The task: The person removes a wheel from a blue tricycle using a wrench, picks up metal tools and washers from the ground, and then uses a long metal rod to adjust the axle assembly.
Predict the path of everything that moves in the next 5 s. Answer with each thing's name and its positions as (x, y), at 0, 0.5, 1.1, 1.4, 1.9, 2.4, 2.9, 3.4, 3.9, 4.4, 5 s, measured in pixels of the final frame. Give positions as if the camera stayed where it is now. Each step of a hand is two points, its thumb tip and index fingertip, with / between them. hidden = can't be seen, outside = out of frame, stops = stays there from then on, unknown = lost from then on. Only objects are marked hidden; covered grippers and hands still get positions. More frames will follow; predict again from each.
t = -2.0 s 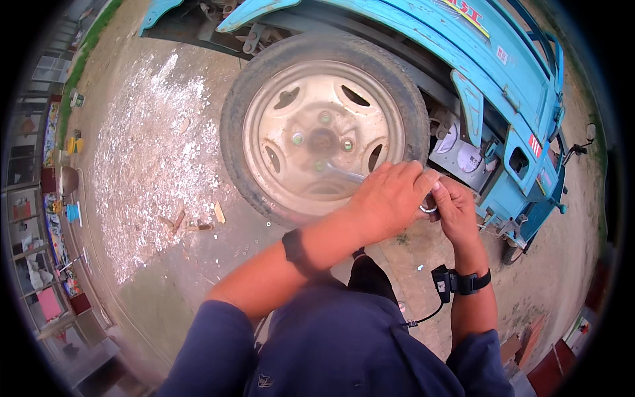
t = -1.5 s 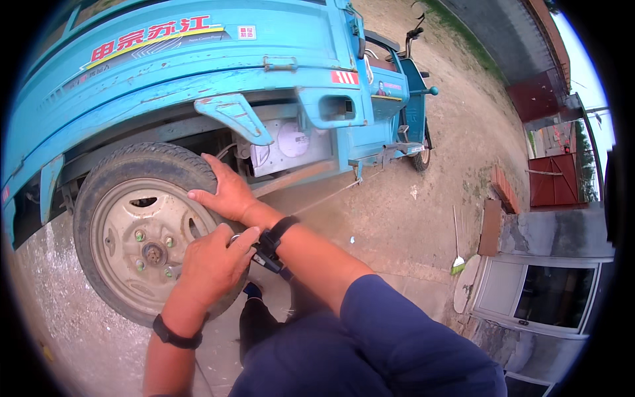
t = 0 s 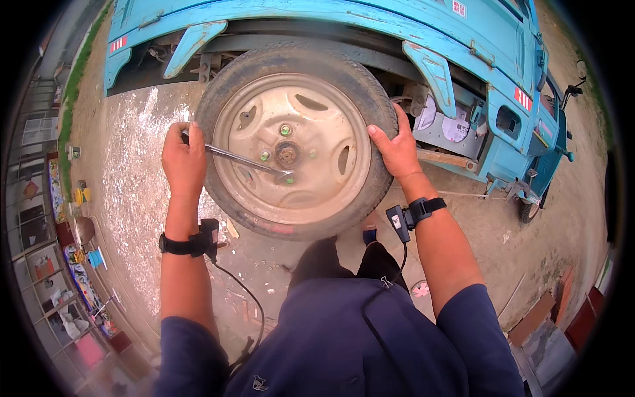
large silver combination wrench: (239, 159) (237, 203) (301, 218) (339, 201) (230, 165) (246, 210) (332, 218) (216, 155) (279, 223) (329, 211) (236, 202)
left hand: (195, 127)/(193, 131) (201, 210)/(207, 205) (331, 271)/(319, 250) (378, 237)/(385, 208) (186, 140)/(183, 148) (217, 228)/(224, 225) (367, 259)/(366, 240) (182, 130)/(185, 130) (274, 258)/(272, 247) (373, 259)/(370, 238) (204, 210)/(209, 211)

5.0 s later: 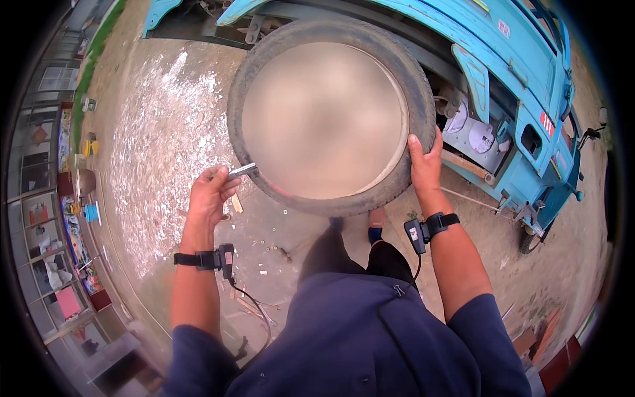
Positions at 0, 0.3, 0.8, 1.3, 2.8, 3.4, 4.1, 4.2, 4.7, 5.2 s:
large silver combination wrench: (258, 165) (318, 197) (361, 190) (410, 166) (429, 191) (426, 190) (425, 187) (425, 186) (424, 184) hidden
left hand: (223, 167)/(227, 170) (319, 242)/(326, 244) (378, 210)/(382, 218) (315, 163)/(315, 149) (324, 152)/(320, 141) (324, 156)/(321, 145) (327, 154)/(322, 140) stops
right hand: (411, 136)/(435, 125) (410, 137)/(438, 119) (386, 221)/(381, 203) (451, 162)/(445, 164) (474, 189)/(467, 194) (470, 187)/(462, 192) unknown

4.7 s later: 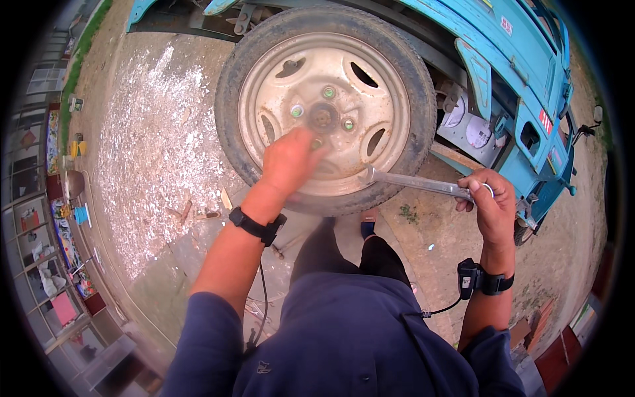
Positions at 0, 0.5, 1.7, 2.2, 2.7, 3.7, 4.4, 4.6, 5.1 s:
large silver combination wrench: (427, 184) hidden (431, 188) (428, 189) (430, 194) (329, 244) (290, 256) (284, 257) (280, 260)
small metal lug nut: (316, 144) (317, 144) (316, 142) (315, 143) (318, 138) (254, 284) hidden hidden hidden
left hand: (322, 152)/(318, 136) (325, 149)/(317, 138) (322, 147)/(309, 140) (322, 147)/(307, 140) (323, 146)/(307, 136) (259, 284)/(252, 286) (247, 286)/(242, 288) (252, 293)/(250, 293) (249, 292)/(242, 293)

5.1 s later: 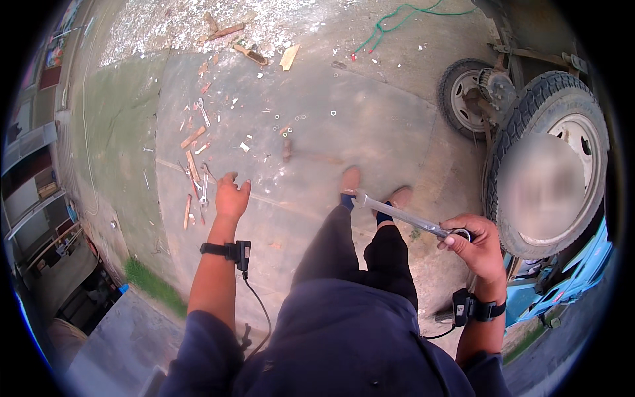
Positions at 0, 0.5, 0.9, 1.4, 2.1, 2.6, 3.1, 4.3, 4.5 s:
wheel with beige rim and black tire: (551, 171) (551, 171) (548, 165) (539, 158) (532, 155) (529, 153) (522, 153) (478, 167) (419, 169)
large silver combination wrench: (413, 219) (542, 251) (567, 252) (566, 233) (568, 232) (565, 237) (569, 235) (577, 244) (567, 226)
left hand: (248, 182)/(235, 174) (389, 132)/(366, 115) (512, 100)/(482, 86) (521, 104)/(497, 89) (514, 105)/(489, 92) (514, 109)/(491, 93) (502, 105)/(482, 100) (391, 191)/(392, 163) (288, 237)/(306, 205)
right hand: (450, 236)/(445, 230) (512, 296)/(517, 281) (546, 256)/(550, 251) (554, 239)/(556, 227) (554, 240)/(557, 229) (557, 237)/(556, 224) (560, 235)/(560, 222) (567, 259)/(568, 229) (550, 251)/(553, 211)

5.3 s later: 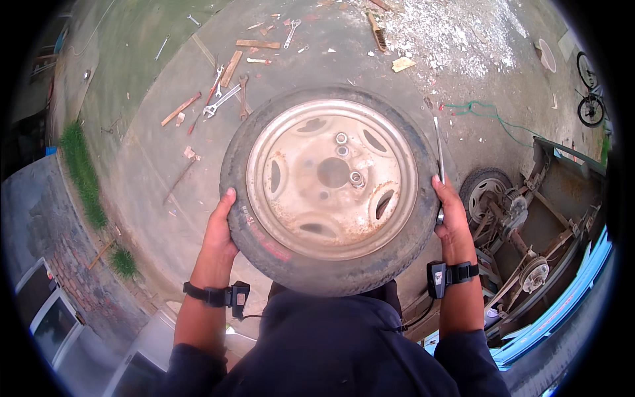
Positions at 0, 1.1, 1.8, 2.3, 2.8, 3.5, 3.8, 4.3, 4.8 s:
wheel with beige rim and black tire: (333, 181) (246, 195) (199, 194) stops
large silver combination wrench: (440, 169) (400, 182) (406, 188) (416, 191) (459, 228) (530, 245) (525, 242) (528, 238) (529, 232)
left hand: (234, 182)/(252, 178) (224, 201)/(221, 214) (196, 253)/(177, 258) (229, 245)/(210, 243) (391, 187)/(378, 175) (516, 270)/(512, 267) (518, 253)/(512, 249) (525, 243)/(518, 239) (523, 241)/(516, 239)
right hand: (431, 169)/(421, 162) (395, 188)/(397, 184) (402, 197)/(405, 193) (411, 202)/(413, 193) (451, 256)/(456, 234) (500, 298)/(511, 283) (496, 301)/(498, 292) (496, 293)/(496, 286) (506, 288)/(507, 286)

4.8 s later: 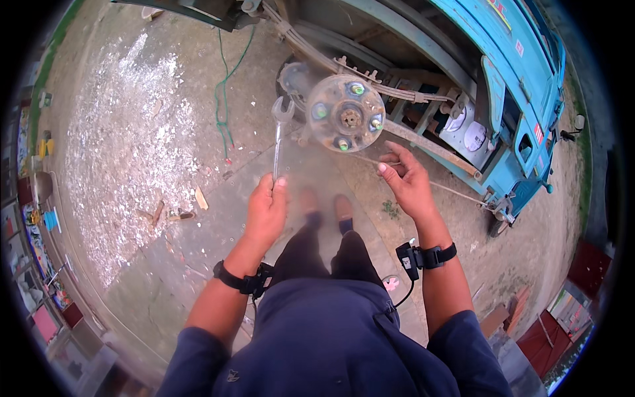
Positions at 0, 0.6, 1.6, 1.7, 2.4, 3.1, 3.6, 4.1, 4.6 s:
large silver combination wrench: (277, 154) (272, 222) (286, 289) (283, 289) (264, 324) (251, 308) (257, 289) stops
left hand: (284, 181)/(288, 183) (272, 245)/(271, 242) (278, 304)/(280, 299) (276, 305)/(277, 300) (259, 334)/(260, 331) (247, 320)/(247, 316) (251, 304)/(252, 300) (245, 298)/(244, 302) (238, 298)/(234, 297)
right hand: (380, 168)/(388, 145) (386, 173)/(387, 162) (297, 260)/(301, 254) (294, 262)/(298, 256) (256, 274)/(260, 266) (255, 294)/(260, 290) (256, 287)/(261, 283) (260, 281)/(264, 276) (256, 287)/(260, 282)

